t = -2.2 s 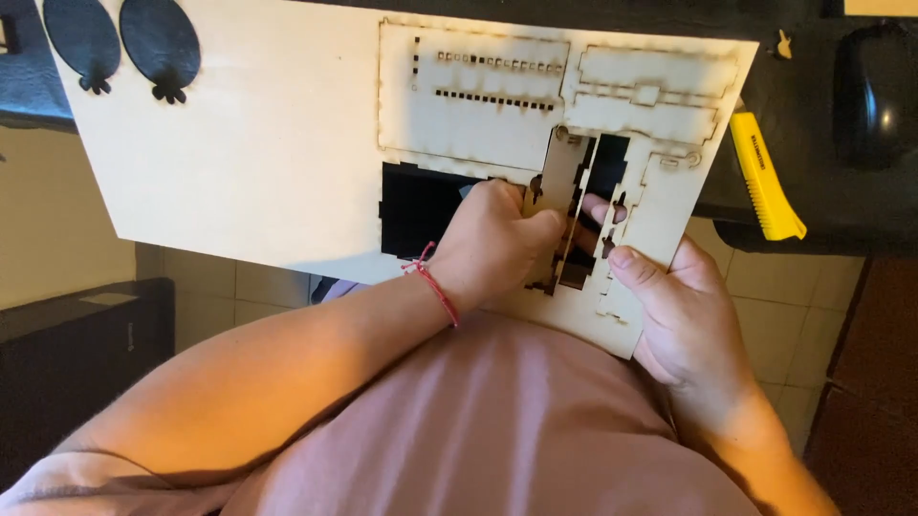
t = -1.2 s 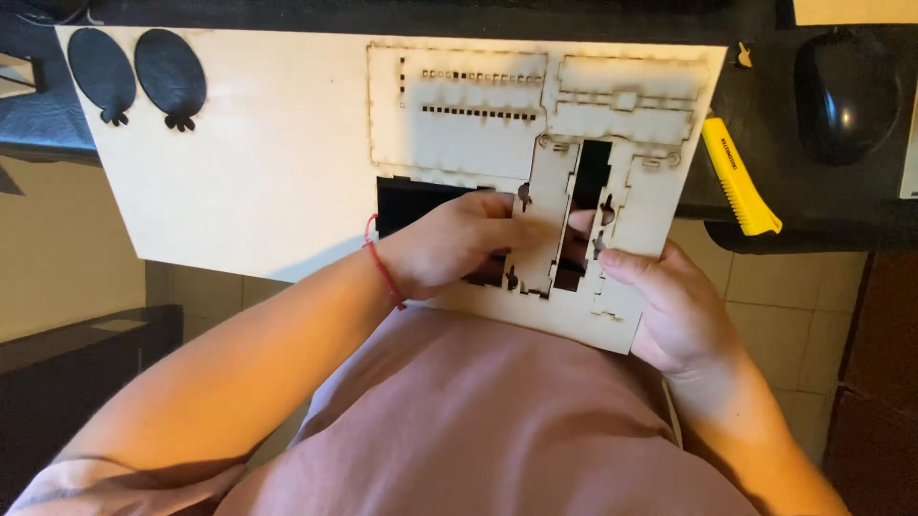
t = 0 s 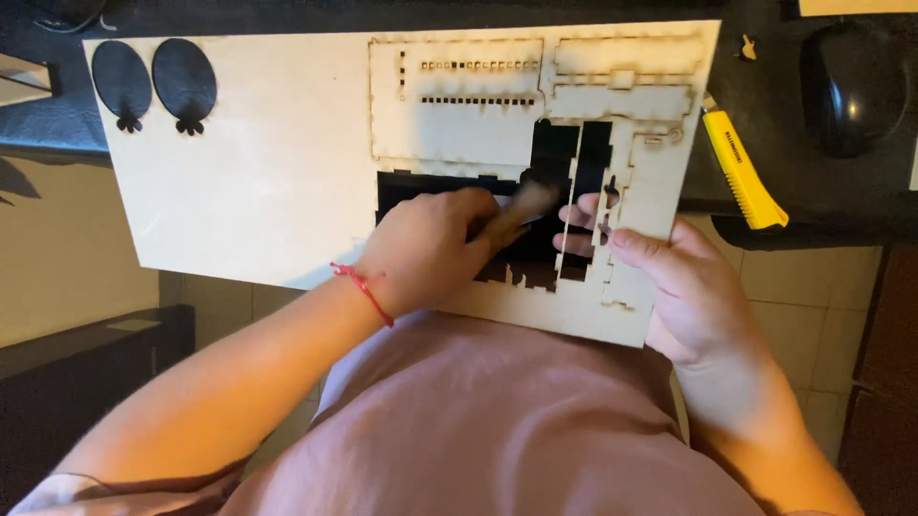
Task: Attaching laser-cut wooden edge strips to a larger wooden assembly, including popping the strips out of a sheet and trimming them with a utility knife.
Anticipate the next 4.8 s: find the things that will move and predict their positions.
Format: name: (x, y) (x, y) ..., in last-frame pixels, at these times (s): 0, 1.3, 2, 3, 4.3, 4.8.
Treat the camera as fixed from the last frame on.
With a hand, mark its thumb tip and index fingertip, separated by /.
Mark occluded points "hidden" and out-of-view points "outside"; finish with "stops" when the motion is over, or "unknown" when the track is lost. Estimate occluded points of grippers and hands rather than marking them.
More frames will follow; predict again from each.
large laser-cut plywood sheet: (394, 168) (339, 202) stops
long wooden strip with slot and pivot hole: (514, 218) (254, 407) (335, 336) outside (65, 513) outside
thin jagged wooden offcut: hidden (235, 419) outside hidden outside hidden
left hand: (503, 229)/(481, 247) (257, 383)/(255, 347) (205, 445)/(273, 385) outside outside outside
right hand: (615, 236)/(586, 203) (620, 261)/(682, 177) (403, 361)/(408, 335) outside (103, 469)/(117, 390) outside/(104, 429)

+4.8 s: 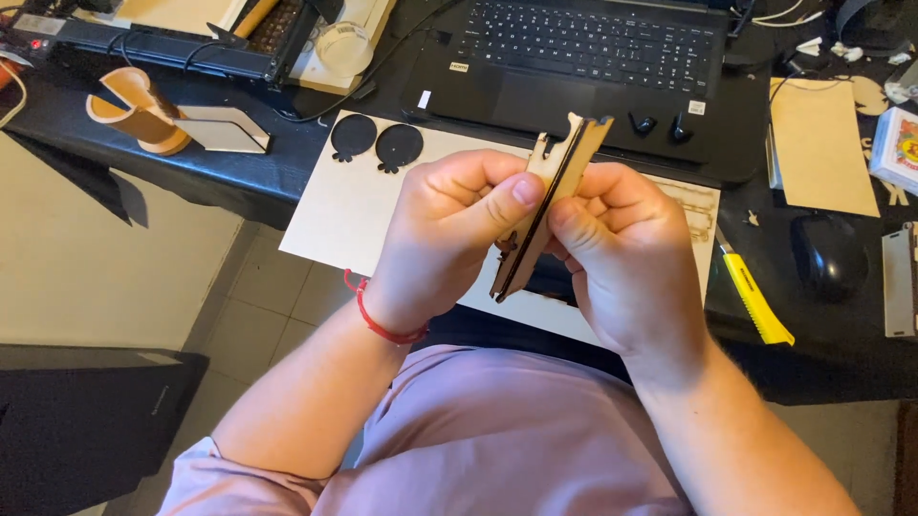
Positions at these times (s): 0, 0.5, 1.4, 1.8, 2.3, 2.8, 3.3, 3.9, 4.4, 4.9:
long wooden strip with slot and pivot hole: (552, 208) (565, 213) (570, 168) (580, 150) (656, 174) (682, 172) (671, 184) (667, 204) (663, 264) (630, 291)
thin jagged wooden offcut: (522, 208) (545, 205) (539, 171) (550, 159) (453, 186) (450, 192) (442, 200) (433, 211) stops
left hand: (533, 184)/(542, 209) (547, 191)/(547, 197) (542, 178)/(540, 174) (551, 158)/(545, 160) (454, 196)/(457, 183) (449, 203)/(451, 187) (521, 204)/(519, 183) (590, 201)/(591, 191) (561, 224)/(581, 217) (572, 221)/(572, 211)
right hand: (557, 211)/(546, 194) (563, 220)/(552, 201) (538, 182)/(555, 185) (550, 158)/(588, 186) (649, 185)/(657, 168) (676, 180)/(685, 151) (673, 192)/(690, 153) (669, 212)/(672, 183) (648, 271)/(683, 268) (651, 324)/(653, 315)

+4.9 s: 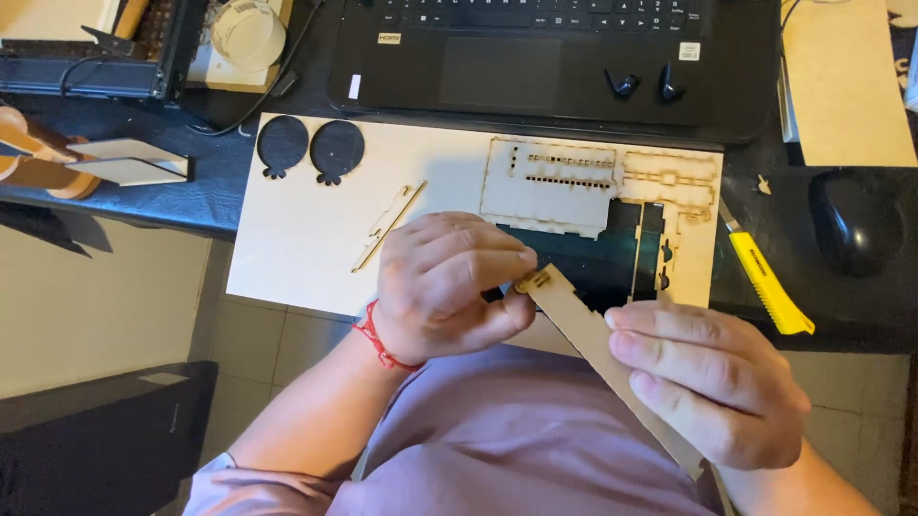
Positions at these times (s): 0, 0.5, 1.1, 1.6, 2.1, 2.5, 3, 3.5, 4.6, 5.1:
long wooden strip with slot and pivot hole: (610, 365) (544, 289) (557, 306) (529, 324) (573, 322) (606, 341) (635, 352) (639, 354) (615, 271) (609, 236)
yellow utility knife: (765, 278) (765, 278) (768, 275) (677, 323) (757, 313) (807, 337) (913, 387) outside (730, 292) (637, 248)
left hand: (527, 280)/(527, 265) (543, 251)/(553, 256) (567, 327)/(541, 308) (539, 343)/(511, 343) (578, 338)/(541, 350) (604, 346)/(581, 363) (634, 384)/(624, 332) (601, 360)/(606, 345) (593, 281)/(594, 307) (605, 240)/(581, 264)
right hand: (641, 396)/(642, 385) (609, 331)/(599, 320) (814, 281)/(798, 250) (731, 365)/(737, 358) (764, 313)/(732, 267) (709, 370)/(657, 326) (724, 375)/(649, 318) (756, 387)/(654, 315) (705, 294)/(678, 271) (649, 281)/(640, 242)

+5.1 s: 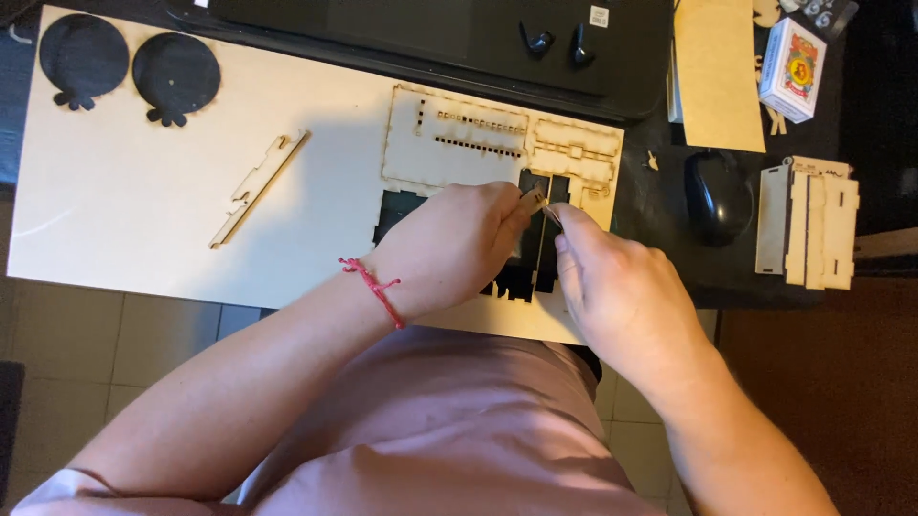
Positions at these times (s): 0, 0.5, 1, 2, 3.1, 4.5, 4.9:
long wooden strip with slot and pivot hole: (528, 205) (522, 200) (537, 219) (666, 151) hidden (285, 158) (313, 189)
yellow utility knife: (554, 218) (576, 202) (660, 240) (654, 237) (632, 230) (619, 204) (604, 190)
left hand: (525, 209)/(497, 234) (525, 210)/(509, 222) (514, 232)/(505, 235) (657, 161)/(632, 163) outside (260, 181)/(238, 176) (331, 192)/(345, 208)
right hand: (566, 253)/(557, 212) (587, 239)/(575, 198) (646, 232)/(661, 192) (660, 252)/(667, 216) (627, 233)/(639, 179) (617, 196)/(613, 181) (612, 202)/(618, 181)

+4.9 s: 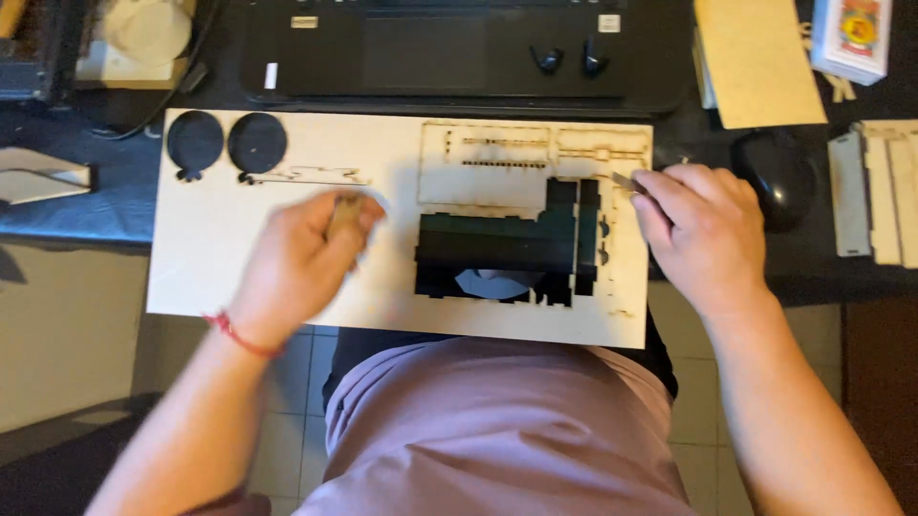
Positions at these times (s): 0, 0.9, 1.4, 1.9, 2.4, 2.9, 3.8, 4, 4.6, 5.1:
long wooden strip with slot and pivot hole: (347, 218) (555, 272) (582, 278) (602, 287) (597, 295) (644, 246) (657, 167) (658, 167) (666, 169) (671, 181)
yellow utility knife: (631, 186) (701, 226) (701, 226) (701, 226) (701, 226) (701, 226) (711, 228) (711, 229) (720, 232) (721, 236)
left hand: (361, 219)/(375, 231) (550, 319)/(574, 258) (585, 331)/(556, 327) (590, 352)/(564, 344) (599, 316)/(609, 261) (674, 217)/(671, 231) (672, 168)/(659, 201) (672, 167)/(656, 200) (666, 168)/(656, 190) (656, 184)/(674, 174)
right hand: (640, 197)/(642, 175) (639, 333)/(631, 304) (575, 369)/(568, 357) (586, 365)/(583, 378) (589, 363)/(594, 379) (641, 288)/(649, 281) (723, 260)/(714, 232) (727, 254)/(713, 231) (736, 257)/(716, 233) (746, 267)/(725, 217)

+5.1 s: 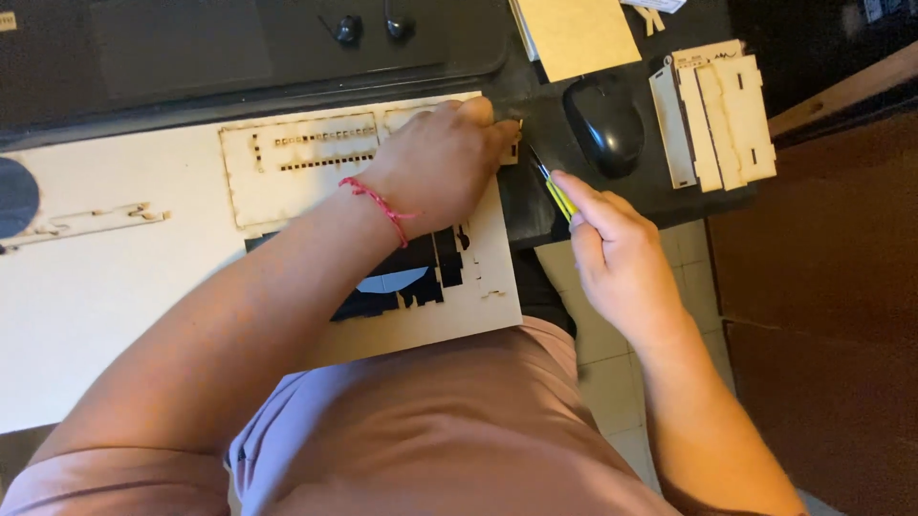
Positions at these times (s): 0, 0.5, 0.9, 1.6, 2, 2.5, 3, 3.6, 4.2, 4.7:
large laser-cut plywood sheet: (222, 251) (222, 251) (222, 251) (222, 251) (222, 251) (203, 254) (216, 261) (208, 261) (209, 248) (213, 252)
long wooden strip with slot and pivot hole: (508, 148) (508, 149) (508, 142) (583, 178) (677, 170) (676, 145) (659, 123) stops
yellow utility knife: (561, 198) (552, 196) (574, 189) (538, 162) (517, 146) stops
short notched wooden strip: (426, 125) (426, 125) (426, 125) (426, 125) (426, 125) (426, 125) (426, 125) (441, 140) (434, 124) (385, 68)
left hand: (491, 156)/(509, 141) (484, 162)/(498, 150) (482, 162)/(492, 157) (593, 157)/(605, 113) (450, 128)/(461, 60) (333, 382)/(338, 312) (295, 369)/(321, 336) (283, 360)/(318, 335) (428, 141)/(421, 105) (376, 88)/(373, 64)
right hand: (589, 224)/(562, 177) (581, 217)/(551, 173) (600, 221)/(576, 176) (596, 221)/(609, 183) (679, 215)/(683, 200) (681, 203)/(688, 174) (486, 146)/(496, 95) (479, 118)/(480, 107) (484, 119)/(473, 89) (457, 163)/(437, 150)

